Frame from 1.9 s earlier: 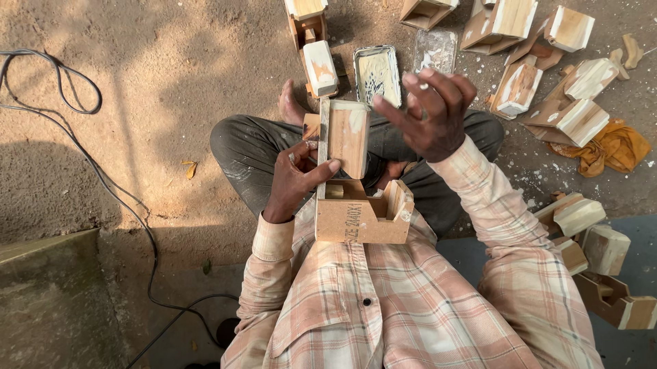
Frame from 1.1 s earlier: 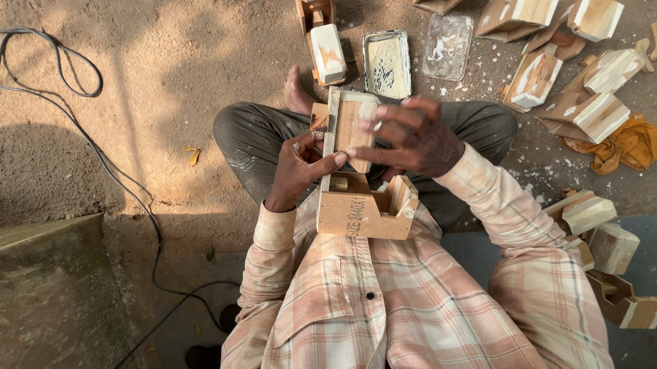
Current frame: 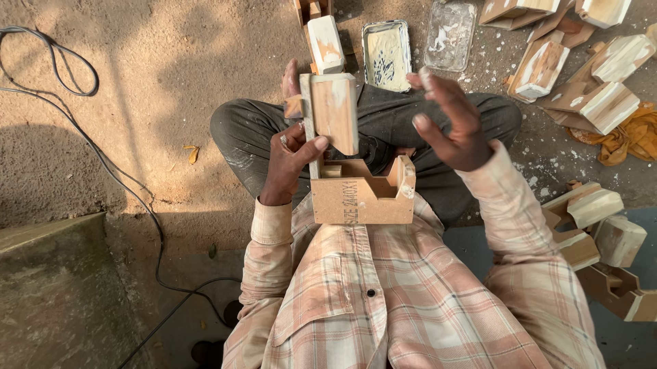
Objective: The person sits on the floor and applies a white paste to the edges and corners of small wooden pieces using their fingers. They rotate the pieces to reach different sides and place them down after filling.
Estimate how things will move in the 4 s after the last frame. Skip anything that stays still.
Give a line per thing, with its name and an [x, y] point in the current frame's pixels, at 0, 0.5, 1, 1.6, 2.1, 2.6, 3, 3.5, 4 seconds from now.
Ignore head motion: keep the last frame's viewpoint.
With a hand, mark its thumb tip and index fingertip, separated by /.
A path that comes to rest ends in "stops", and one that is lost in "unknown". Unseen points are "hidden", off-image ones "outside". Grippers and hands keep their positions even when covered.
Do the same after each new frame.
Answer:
wooden toy truck with printed lettering and white filler: [344, 159] [349, 151] [373, 157] [548, 159] [536, 184] [502, 216] [496, 217] [517, 210] [517, 210]
left hand: [323, 141]/[326, 133] [312, 132]/[326, 128] [327, 132]/[363, 132] [320, 130]/[334, 123] [310, 126]/[320, 125] [313, 127]/[319, 124] [320, 129]/[324, 124] [333, 128]/[336, 120] [247, 31]/[248, 25]
right hand: [417, 121]/[426, 74] [404, 224]/[437, 133] [424, 244]/[486, 143] [535, 228]/outside [517, 228]/[596, 181] [485, 258]/[526, 216] [475, 262]/[523, 225] [491, 235]/[546, 195] [473, 139]/[526, 115]

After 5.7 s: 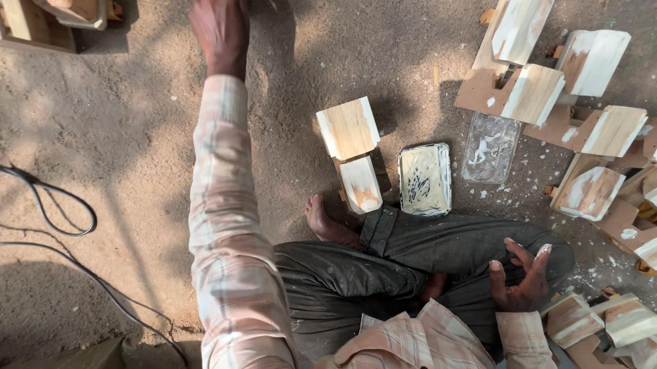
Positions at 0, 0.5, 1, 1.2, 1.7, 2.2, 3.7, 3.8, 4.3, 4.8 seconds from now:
wooden toy truck with pale roof and brown hood: hidden [217, 15] [219, 71] [219, 143] outside outside [328, 286] [335, 284] [348, 286] [344, 275]
left hand: outside [242, 29]/outside [234, 127]/[192, 105] [228, 208]/[181, 177] outside/[330, 361] outside [303, 285]/[349, 262] [309, 285]/[348, 259] [322, 288]/[349, 258] [320, 278]/[345, 251]
right hand: [494, 263]/[548, 244] [492, 261]/[544, 243] [491, 257]/[538, 240] [495, 258]/[541, 241] [445, 368]/[503, 328] outside/[464, 327] [442, 202]/[430, 181] [441, 196]/[430, 172] [440, 186]/[422, 163] [434, 217]/[435, 191]

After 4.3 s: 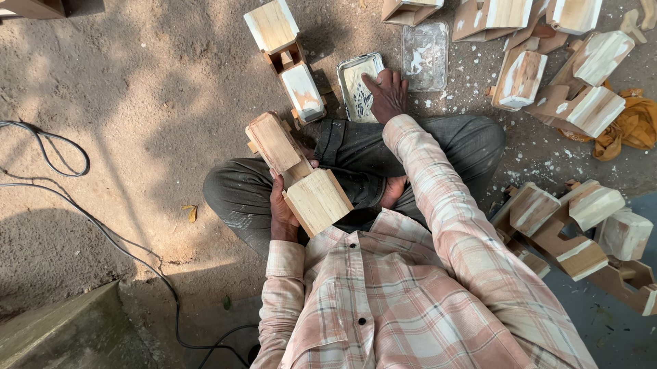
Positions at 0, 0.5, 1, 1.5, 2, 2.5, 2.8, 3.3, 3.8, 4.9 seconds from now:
wooden toy truck with pale roof and brown hood: [299, 174] [298, 172] [310, 184] [314, 206] [316, 209] [320, 209] [323, 210] [319, 209] [321, 206] [300, 197]
left hand: [271, 172]/[299, 153] [273, 170]/[298, 153] [283, 186]/[307, 171] [285, 203]/[321, 188] [291, 208]/[319, 188] [294, 209]/[320, 191] [297, 207]/[321, 189] [296, 207]/[322, 191] [295, 205]/[320, 187] [275, 189]/[312, 179]
right hand: [379, 92]/[358, 71] [370, 109]/[366, 84] [365, 215]/[356, 216] [372, 223]/[355, 249] [371, 223]/[352, 254] [385, 213]/[366, 238] [382, 223]/[359, 254] [379, 219]/[364, 242] [381, 246]/[369, 267] [384, 94]/[370, 74]

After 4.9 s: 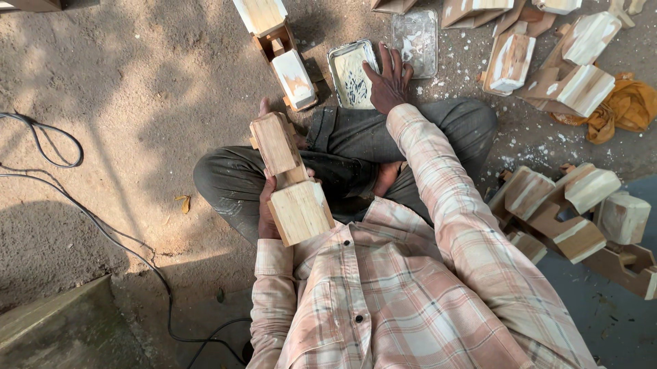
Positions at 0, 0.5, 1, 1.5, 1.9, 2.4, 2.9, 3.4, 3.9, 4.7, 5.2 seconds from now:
wooden toy truck with pale roof and brown hood: [291, 180] [294, 181] [293, 178] [300, 170] [301, 166] [302, 166] [301, 166] [300, 168] [299, 168] [296, 165] [295, 165]
left hand: [265, 172]/[303, 162] [272, 175]/[304, 163] [270, 172]/[304, 161] [277, 169]/[303, 156] [277, 168]/[299, 155] [277, 167]/[300, 155] [276, 167]/[300, 155] [276, 169]/[300, 157] [274, 168]/[299, 156] [270, 164]/[292, 150] [271, 166]/[293, 151]
right hand: [375, 80]/[360, 60] [368, 75]/[345, 56] [361, 73]/[351, 55] [349, 189]/[338, 187] [346, 196]/[321, 204] [350, 182]/[329, 198] [349, 181]/[321, 189] [351, 194]/[319, 204] [348, 214]/[327, 220] [341, 222]/[332, 216] [341, 229]/[329, 214]

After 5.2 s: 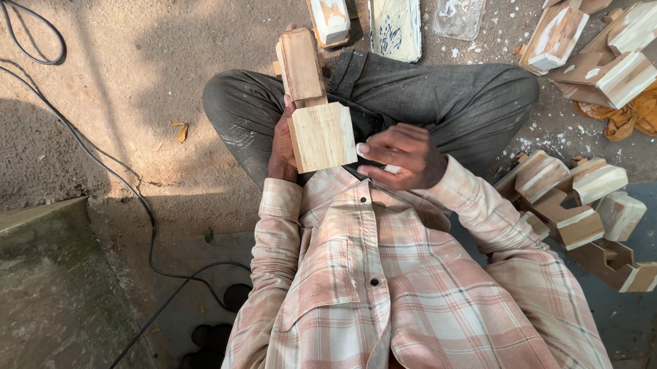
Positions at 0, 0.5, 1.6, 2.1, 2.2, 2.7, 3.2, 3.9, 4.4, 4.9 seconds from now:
wooden toy truck with pale roof and brown hood: [313, 104] [318, 105] [308, 95] [325, 125] [324, 127] [355, 156] [324, 164] [280, 118] [290, 119] [300, 118]
left hand: [288, 99]/[312, 89] [291, 102]/[315, 95] [282, 98]/[306, 91] [252, 169]/[297, 99] [249, 173]/[294, 103] [253, 149]/[318, 129] [289, 162]/[309, 137] [263, 135]/[308, 113] [269, 131]/[311, 108] [274, 132]/[317, 109]
right hand: [361, 173]/[357, 152] [366, 152]/[356, 146] [364, 151]/[395, 87] [384, 116]/[435, 57] [392, 103]/[436, 42] [392, 100]/[414, 29] [386, 59]/[403, 16] [409, 33]/[396, 2] [405, 29]/[390, 13] [389, 77]/[391, 35]

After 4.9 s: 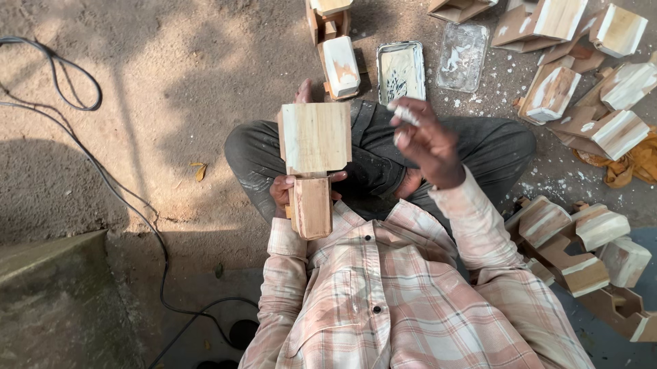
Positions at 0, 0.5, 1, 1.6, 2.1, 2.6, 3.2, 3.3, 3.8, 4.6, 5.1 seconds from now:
wooden toy truck with pale roof and brown hood: [313, 167] [317, 173] [317, 174] [317, 180] [318, 182] [319, 180] [308, 171] [306, 169] [315, 175] [322, 168] [321, 169]
left hand: [289, 181]/[330, 158] [292, 186]/[331, 161] [292, 187]/[332, 163] [292, 189]/[331, 168] [291, 189]/[331, 168] [291, 185]/[331, 167] [287, 183]/[323, 160] [288, 183]/[325, 164] [290, 184]/[327, 174] [295, 181]/[329, 155] [295, 183]/[330, 158]
right hand: [399, 141]/[401, 107] [360, 162]/[357, 144] [378, 134]/[356, 136] [378, 121]/[353, 118] [373, 131]/[359, 123] [361, 183]/[351, 173] [420, 92]/[413, 71] [420, 88]/[410, 66] [411, 81]/[401, 54] [387, 151]/[387, 128] [359, 164]/[356, 145]

